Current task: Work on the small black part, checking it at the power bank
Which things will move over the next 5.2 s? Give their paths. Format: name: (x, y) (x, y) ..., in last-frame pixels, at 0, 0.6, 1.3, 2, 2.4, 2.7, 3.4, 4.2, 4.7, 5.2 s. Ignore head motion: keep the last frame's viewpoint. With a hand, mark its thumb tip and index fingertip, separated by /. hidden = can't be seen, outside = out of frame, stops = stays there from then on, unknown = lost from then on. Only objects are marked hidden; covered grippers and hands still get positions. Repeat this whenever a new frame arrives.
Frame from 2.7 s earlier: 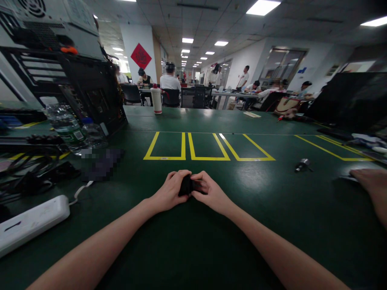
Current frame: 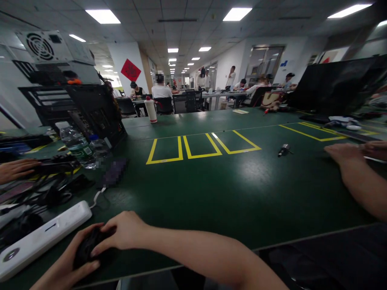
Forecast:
small black part: (90, 247) (192, 177) (188, 182) stops
right hand: (89, 255)/(99, 234) (197, 182)/(194, 172) (192, 185)/(190, 178) (193, 188)/(190, 177) stops

